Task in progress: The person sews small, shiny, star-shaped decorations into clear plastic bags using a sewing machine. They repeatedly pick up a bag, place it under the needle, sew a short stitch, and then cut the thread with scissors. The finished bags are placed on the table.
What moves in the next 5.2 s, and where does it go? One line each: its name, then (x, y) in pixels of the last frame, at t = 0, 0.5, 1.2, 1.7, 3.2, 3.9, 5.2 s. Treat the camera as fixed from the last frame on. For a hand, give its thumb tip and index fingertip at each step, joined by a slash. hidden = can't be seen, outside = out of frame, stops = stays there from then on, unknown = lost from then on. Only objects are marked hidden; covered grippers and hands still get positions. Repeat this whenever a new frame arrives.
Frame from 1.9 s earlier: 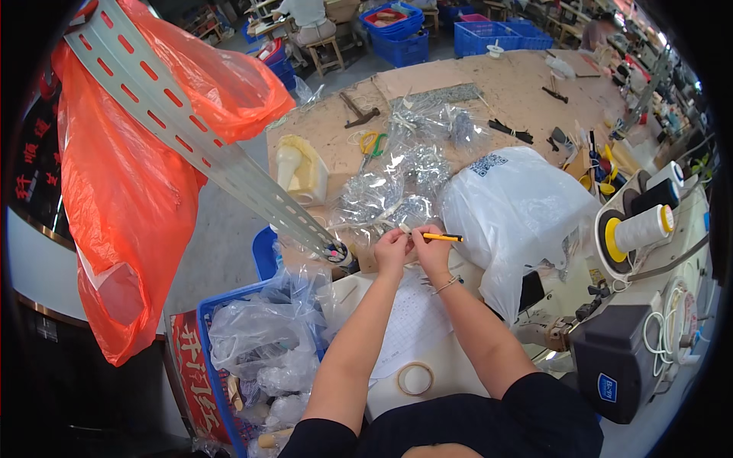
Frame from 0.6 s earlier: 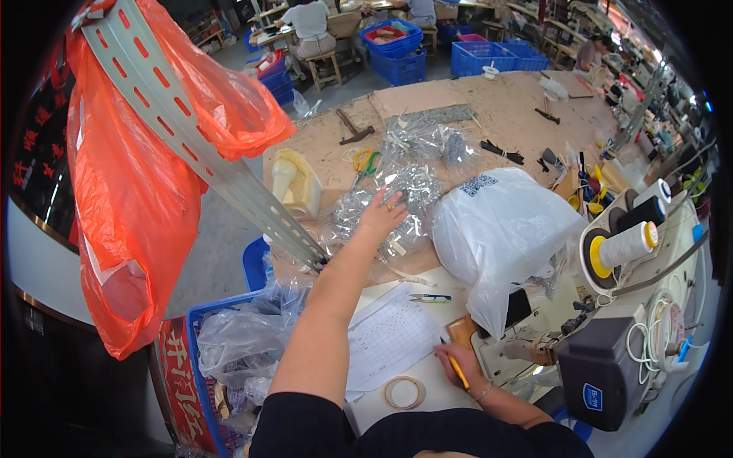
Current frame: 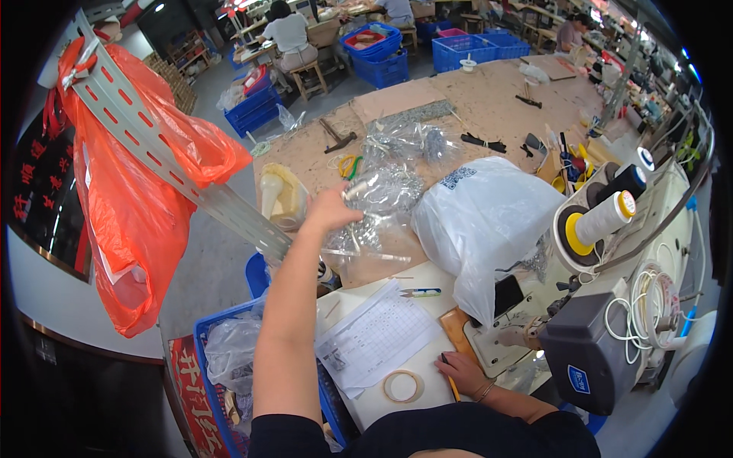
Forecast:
yellow pen with black tip: (451, 379) (449, 378) (449, 380) (447, 381) (468, 424) (471, 414) (482, 384)
roll of beige masking tape: (402, 386) (402, 386) (402, 386) (402, 386) (419, 402) (444, 415) (436, 440)
clear bag of shiny silver pieces: (376, 192) (331, 133) (328, 160) stops
clear bag of shiny silver pieces: (395, 187) (395, 187) (400, 179) (391, 174) (388, 333) stops
left hand: (358, 217)/(348, 189) (318, 125)/(297, 124) (413, 171)/(375, 172) (402, 180)/(365, 169) (399, 412)/(406, 404) (438, 429)/(441, 421) (435, 427)/(439, 423)
right hand: (444, 373)/(439, 363) (444, 373)/(438, 363) (443, 375)/(437, 365) (442, 376)/(435, 365) (449, 419)/(447, 409) (456, 403)/(455, 400) (458, 384)/(460, 376)

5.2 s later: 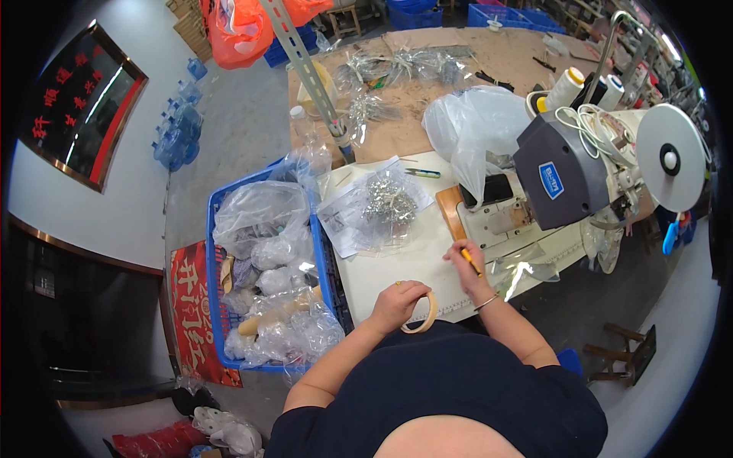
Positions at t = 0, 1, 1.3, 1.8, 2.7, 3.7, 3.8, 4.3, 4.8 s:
yellow pen with black tip: (470, 260) (437, 220) (430, 211) (425, 218) stops
roll of beige masking tape: (420, 311) (403, 294) stops
left hand: (421, 293)/(426, 288) (406, 220)/(405, 219) (395, 223)/(397, 226) (398, 221)/(404, 223) (392, 220)/(403, 221) (401, 221)/(402, 219) stops
right hand: (448, 255)/(450, 247) (415, 216)/(418, 208) (410, 213)/(412, 206) (413, 211)/(415, 204) (411, 214)/(414, 209) stops

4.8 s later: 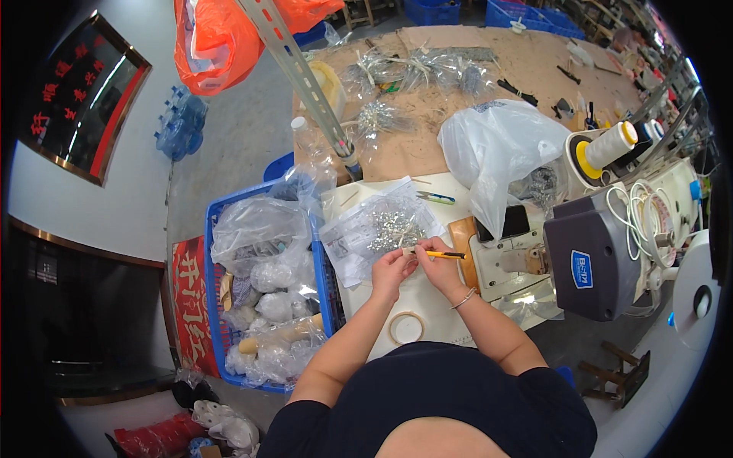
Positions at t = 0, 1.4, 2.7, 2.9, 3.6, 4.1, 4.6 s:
yellow pen with black tip: (441, 254) (456, 251) (451, 255) (450, 254) (452, 309) stops
clear bag of shiny silver pieces: (396, 230) (395, 229) (397, 230) (398, 228) (402, 220) (402, 124) (433, 80)
left hand: (410, 255)/(409, 250) (410, 255)/(409, 251) (410, 256)/(410, 249) (411, 256)/(413, 250) (412, 242)/(376, 212) (381, 109)/(391, 113) (413, 128)/(399, 96)
right hand: (419, 248)/(423, 249) (430, 241)/(432, 242) (422, 244)/(432, 240) (421, 244)/(430, 240) (447, 301)/(446, 288) (444, 300)/(444, 288) (443, 306)/(442, 293)

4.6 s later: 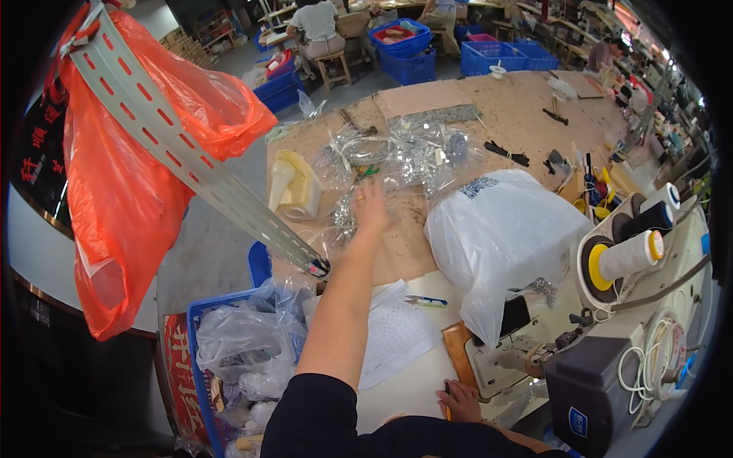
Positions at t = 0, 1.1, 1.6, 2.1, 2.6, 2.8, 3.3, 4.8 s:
yellow pen with black tip: (448, 406) (452, 407) (452, 421) (451, 424) (439, 429) (430, 435) (442, 437) (461, 359)
clear bag of shiny silver pieces: (350, 213) (417, 254) (379, 337) stops
left hand: (394, 218)/(375, 182) (411, 287)/(439, 272) (409, 434)/(411, 423) (367, 443)/(378, 439) (385, 438)/(386, 425) (418, 439)/(408, 418) (417, 432)/(419, 427) (407, 358)/(396, 357)
right hand: (441, 403)/(439, 392) (446, 398)/(444, 389) (445, 409)/(443, 404) (429, 427)/(427, 413) (422, 427)/(424, 419) (416, 430)/(418, 424) (440, 424)/(442, 418) (443, 352)/(445, 347)

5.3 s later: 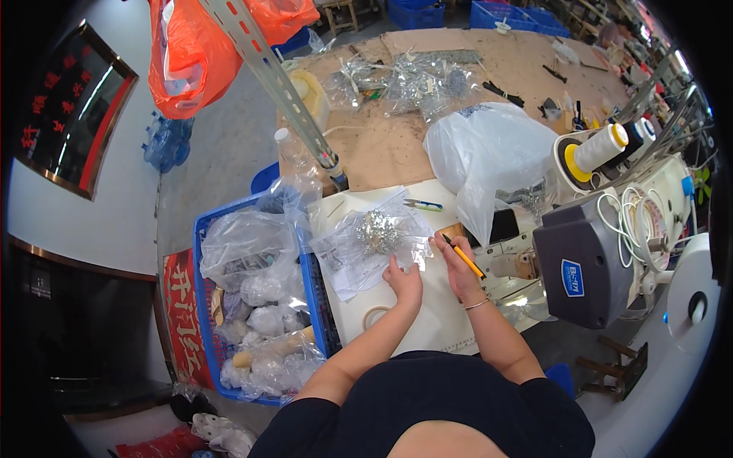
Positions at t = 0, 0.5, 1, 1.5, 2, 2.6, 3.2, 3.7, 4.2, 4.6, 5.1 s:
yellow pen with black tip: (464, 256) (443, 258) (437, 259) (443, 263) (426, 267) (441, 257) (438, 263) stops
left hand: (414, 266)/(392, 259) (413, 253)/(414, 244) (408, 255)/(410, 248) (416, 249)/(409, 244) (415, 252)/(412, 244) (415, 259)/(408, 244) (415, 260)/(408, 245) stops
right hand: (446, 247)/(451, 244) (428, 250)/(429, 247) (423, 250)/(425, 248) (439, 250)/(441, 243) (421, 254)/(421, 247) (434, 239)/(436, 233) (420, 254)/(422, 252) stops

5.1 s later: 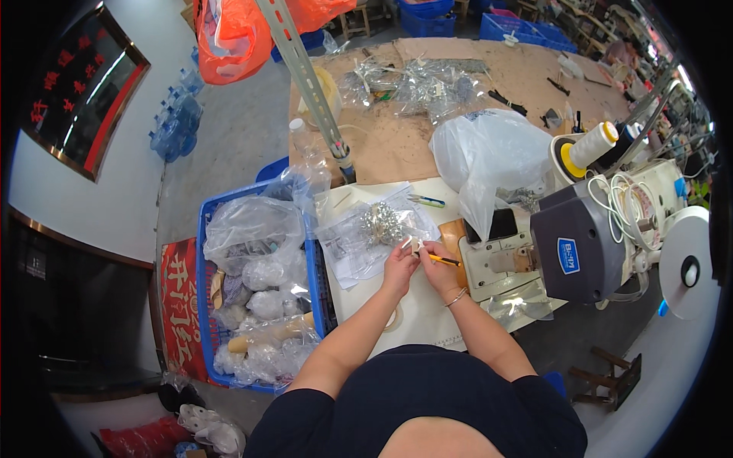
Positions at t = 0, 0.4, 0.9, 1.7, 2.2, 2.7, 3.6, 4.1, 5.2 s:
yellow pen with black tip: (441, 259) (441, 258) (463, 266) (556, 361) (558, 338) (558, 313) (557, 276) (558, 274) hidden
roll of beige masking tape: (391, 317) (391, 317) (391, 317) (391, 317) (391, 317) (391, 317) (367, 302) stops
clear bag of shiny silver pieces: (384, 223) (384, 223) (385, 223) (389, 146) (380, 95) (382, 107) stops
left hand: (414, 258)/(409, 239) (414, 259)/(409, 240) (392, 259)/(376, 231) (392, 159)/(372, 137) (404, 123)/(379, 117) (436, 343)/(437, 335) (368, 308)/(365, 303) (371, 307)/(364, 301) (459, 257)/(454, 250)
right hand: (423, 250)/(424, 249) (423, 251)/(425, 252) (448, 253)/(449, 253) (551, 344)/(546, 350) (540, 358)/(537, 366) (561, 304)/(564, 294) (559, 272)/(557, 266) (563, 270)/(561, 263) (511, 178)/(512, 169)

